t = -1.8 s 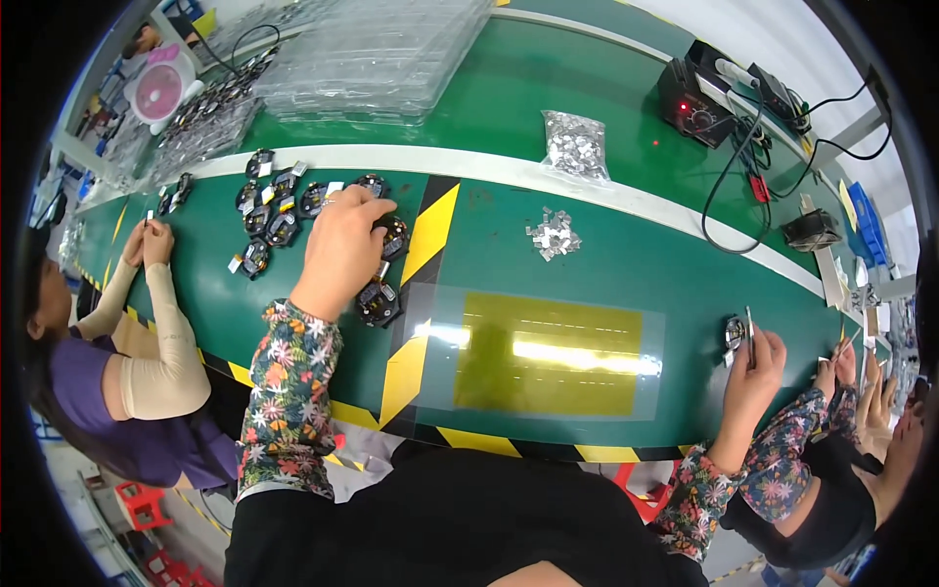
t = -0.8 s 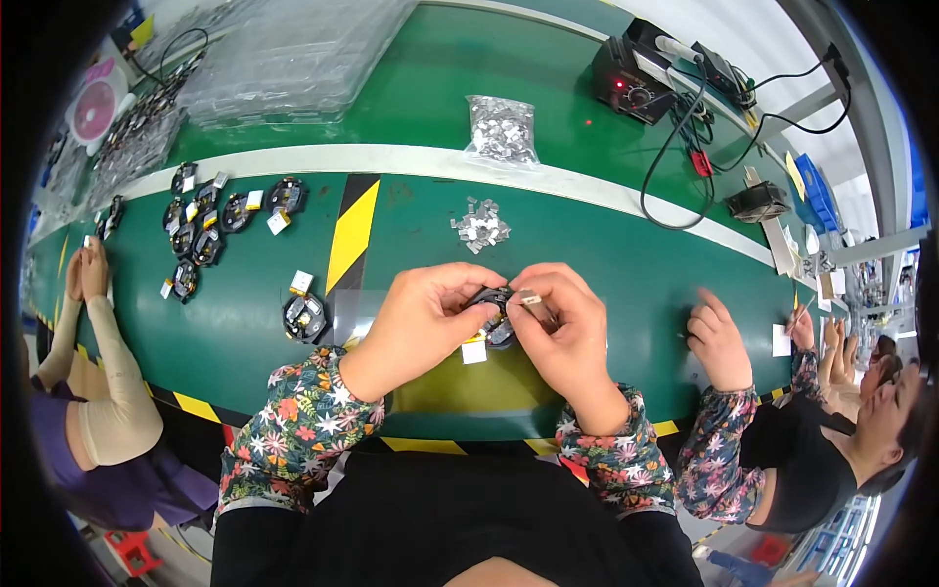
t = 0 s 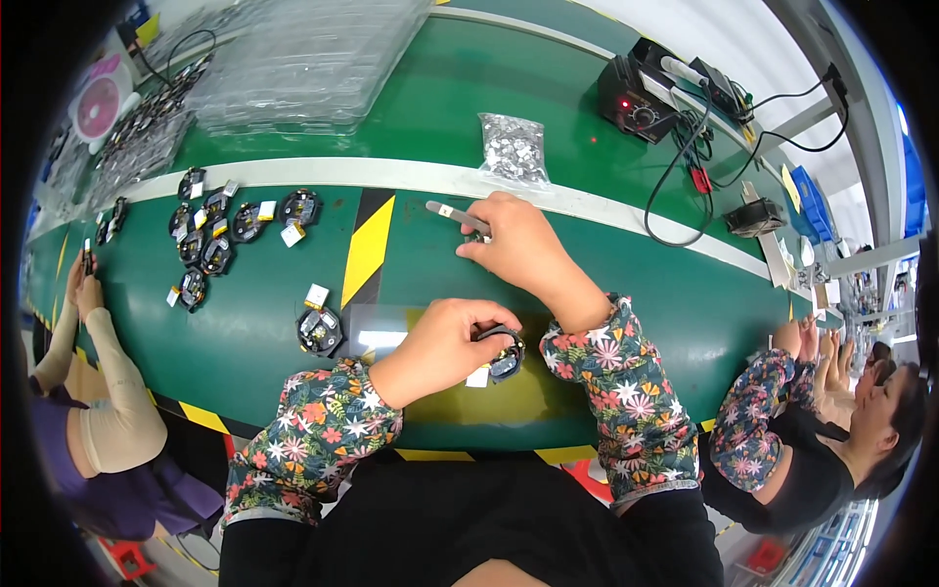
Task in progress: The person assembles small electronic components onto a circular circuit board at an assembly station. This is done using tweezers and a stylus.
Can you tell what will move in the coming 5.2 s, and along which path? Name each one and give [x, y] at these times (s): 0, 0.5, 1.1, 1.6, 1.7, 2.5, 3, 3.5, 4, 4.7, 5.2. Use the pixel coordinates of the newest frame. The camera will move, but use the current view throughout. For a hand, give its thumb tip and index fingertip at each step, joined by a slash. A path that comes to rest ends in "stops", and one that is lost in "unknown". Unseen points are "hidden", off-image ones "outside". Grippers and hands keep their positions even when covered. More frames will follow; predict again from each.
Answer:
metal tweezers: [464, 219] [475, 228] [659, 332] [643, 325] [643, 325] [641, 315] [628, 317] [630, 318] [575, 394] [590, 366] [712, 321]
round black circuit module: [499, 352] [494, 337] [553, 383] [566, 365] [566, 365] [559, 363] [561, 371] [559, 373] [562, 362] [567, 357] [699, 321]
left hand: [511, 344]/[521, 332] [502, 335]/[513, 316] [549, 381]/[560, 369] [567, 360]/[574, 346] [567, 361]/[574, 347] [554, 362]/[567, 347] [551, 375]/[572, 359] [563, 371]/[569, 360] [560, 356]/[574, 352] [576, 347]/[593, 337] [319, 323]/[317, 281]
right hand: [479, 244]/[483, 228] [495, 236]/[496, 225] [647, 325]/[633, 331] [635, 315]/[628, 313] [634, 313]/[628, 312] [651, 300]/[637, 300] [618, 310]/[613, 310] [612, 315]/[610, 315] [593, 373]/[595, 363] [586, 361]/[591, 349] [708, 325]/[715, 311]

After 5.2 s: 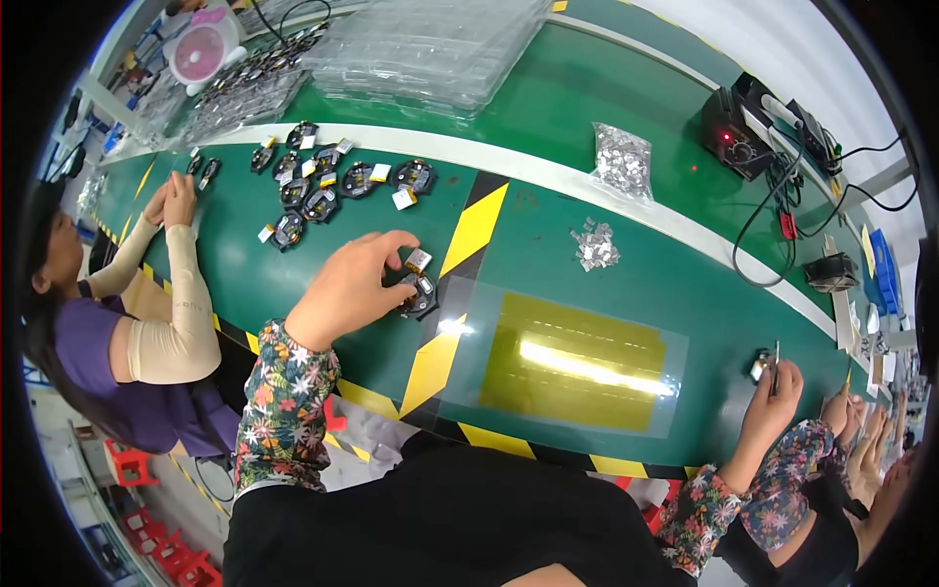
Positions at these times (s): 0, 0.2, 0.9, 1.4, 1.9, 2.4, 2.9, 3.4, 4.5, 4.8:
metal tweezers: [776, 367] [755, 362] [622, 334] [595, 357] [602, 358] [591, 369] [546, 355] [658, 288] [639, 279] [612, 321]
round black circuit module: [764, 364] [784, 371] hidden hidden hidden hidden hidden hidden hidden hidden
round black circuit module: [415, 295] [451, 304] [581, 320] [591, 330] [592, 331] [579, 342] [559, 338] [576, 357] [575, 335] [574, 336]
left hand: [415, 286]/[421, 247] [453, 297]/[464, 265] [578, 323]/[606, 291] [591, 336]/[614, 309] [594, 331]/[613, 306] [595, 316]/[601, 320] [565, 319]/[553, 327] [585, 349]/[597, 341] [576, 331]/[592, 313] [578, 330]/[588, 317]
right hand: [772, 370]/[781, 357] [731, 336]/[736, 325] [605, 334]/[622, 300] [612, 332]/[617, 325] [613, 334]/[616, 328] [609, 344]/[608, 336] [580, 350]/[581, 336] [632, 310]/[635, 294] [609, 285]/[613, 279] [601, 324]/[608, 318]

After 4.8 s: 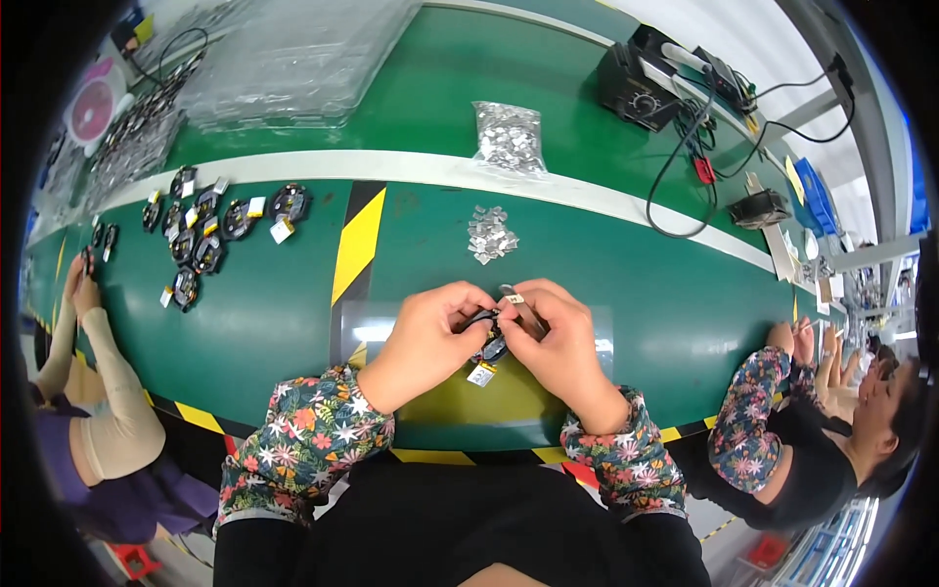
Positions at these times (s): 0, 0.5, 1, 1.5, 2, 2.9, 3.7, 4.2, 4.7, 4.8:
metal tweezers: [524, 311] [510, 329] [496, 338] [595, 260] [651, 340] [641, 331] [635, 322] [632, 321] [609, 390] [566, 394]
round black circuit module: [487, 336] [488, 336] [489, 337] [492, 343] [533, 366] [551, 365] stops
left hand: [491, 326]/[499, 311] [490, 328]/[500, 315] [493, 331]/[503, 316] [496, 336]/[513, 315] [543, 357]/[556, 349] [564, 357]/[573, 344] [554, 365]/[571, 352] [557, 364]/[570, 352] stops
right hand: [513, 316]/[519, 309] [515, 328]/[518, 320] [515, 326]/[519, 324] [573, 287]/[569, 289] [643, 336]/[634, 334] [630, 328]/[626, 312] [623, 329]/[627, 313] [615, 332]/[620, 315] [619, 376]/[607, 361] [599, 385]/[584, 365]

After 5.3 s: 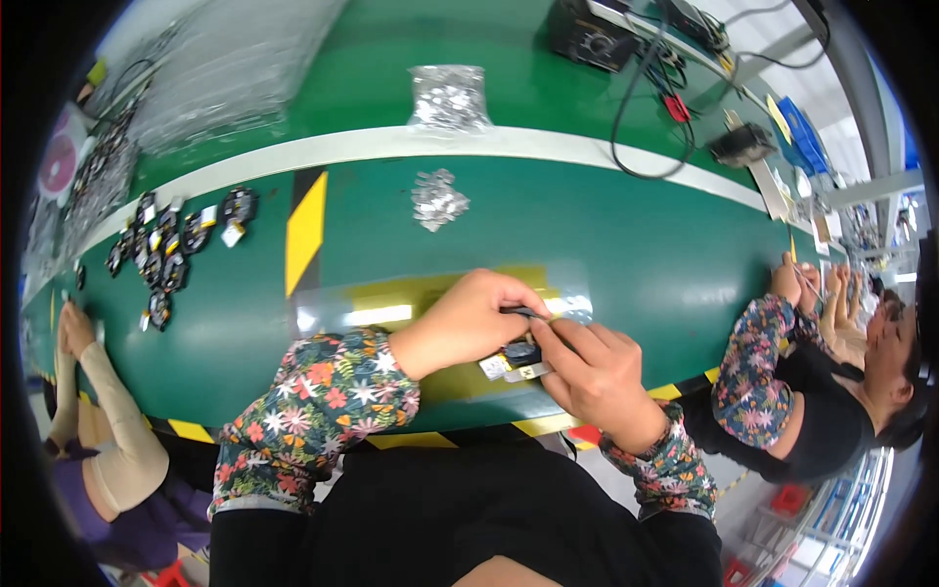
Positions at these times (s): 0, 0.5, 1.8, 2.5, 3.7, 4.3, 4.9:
metal tweezers: [530, 371] [556, 288] [484, 244] [460, 288] [457, 311] [507, 227] [426, 164]
round black circuit module: [521, 339] [534, 301] hidden hidden hidden hidden hidden
round black circuit module: [239, 207] [239, 207] [459, 260] [458, 277] [444, 299] [462, 311] [460, 305]
left hand: [534, 324]/[552, 316] [523, 290]/[540, 251] [446, 267]/[456, 225] [438, 293]/[464, 238] [448, 268]/[453, 273] [459, 297]/[469, 285] [461, 294]/[474, 276]
right hand: [563, 362]/[545, 329] [575, 305]/[578, 279] [472, 261]/[482, 222] [488, 269]/[477, 261] [477, 288]/[468, 287] [486, 258]/[489, 251] [438, 181]/[449, 168]

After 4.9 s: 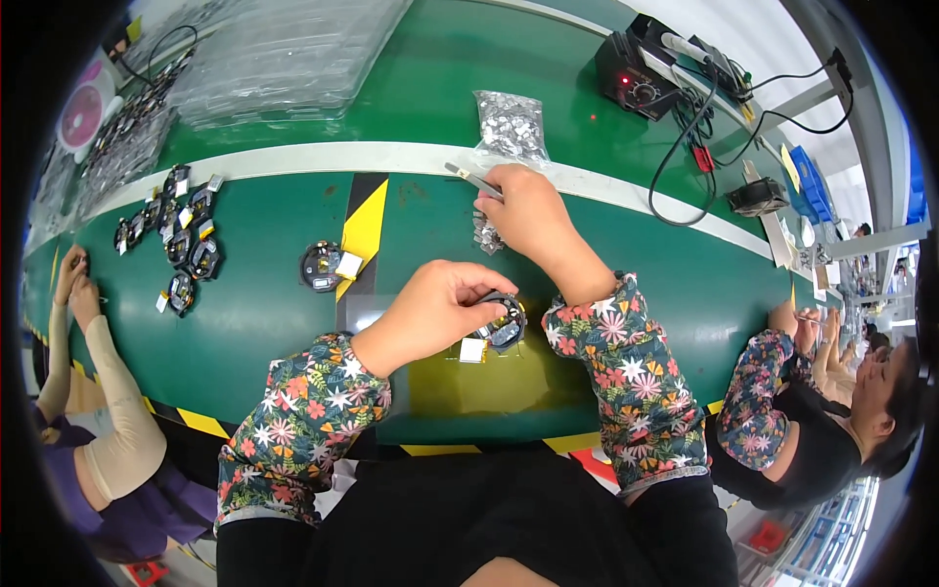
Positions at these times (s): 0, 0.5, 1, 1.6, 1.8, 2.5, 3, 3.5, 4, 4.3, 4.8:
metal tweezers: [478, 182] [538, 216] [561, 289] [546, 306] [546, 307] [549, 296] [682, 291] [645, 336] [645, 329] [647, 319] [645, 311]
round black circuit module: [499, 321] [490, 312] [501, 328] [507, 329] [508, 330] [508, 331] [510, 335] [548, 364] stops
left hand: [506, 311]/[519, 296] [500, 304]/[510, 288] [507, 320]/[513, 304] [514, 315]/[518, 302] [516, 316]/[519, 303] [514, 318]/[524, 304] [515, 324]/[531, 308] [559, 356]/[572, 345] [565, 357]/[579, 344] [565, 355]/[577, 343] [554, 362]/[568, 344]
right hand: [489, 201]/[499, 189] [533, 240]/[541, 234] [550, 291]/[555, 283] [531, 314]/[531, 307] [531, 313]/[531, 309] [527, 312]/[539, 309] [687, 282]/[653, 287] [634, 328]/[629, 321] [638, 320]/[632, 308] [648, 309]/[643, 295] [642, 307]/[640, 296]

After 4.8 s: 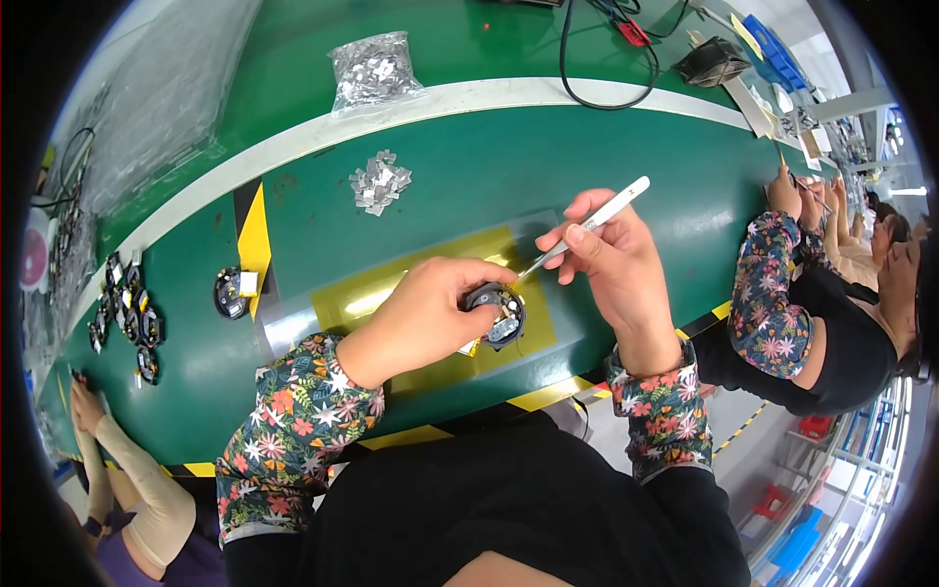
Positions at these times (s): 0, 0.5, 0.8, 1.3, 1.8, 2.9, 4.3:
metal tweezers: [587, 226] [574, 230] [570, 231] [570, 231] [564, 233] [509, 334] [532, 299]
left hand: [496, 313]/[512, 286] [494, 315]/[512, 290] [499, 310]/[512, 288] [504, 304]/[512, 289] [501, 303]/[509, 290] [493, 298]/[516, 279] [504, 286]/[519, 266]
right hand: [580, 223]/[577, 209] [560, 235]/[560, 218] [556, 237]/[555, 219] [553, 238]/[552, 220] [539, 258]/[538, 241] [543, 312]/[514, 290] [524, 301]/[529, 264]

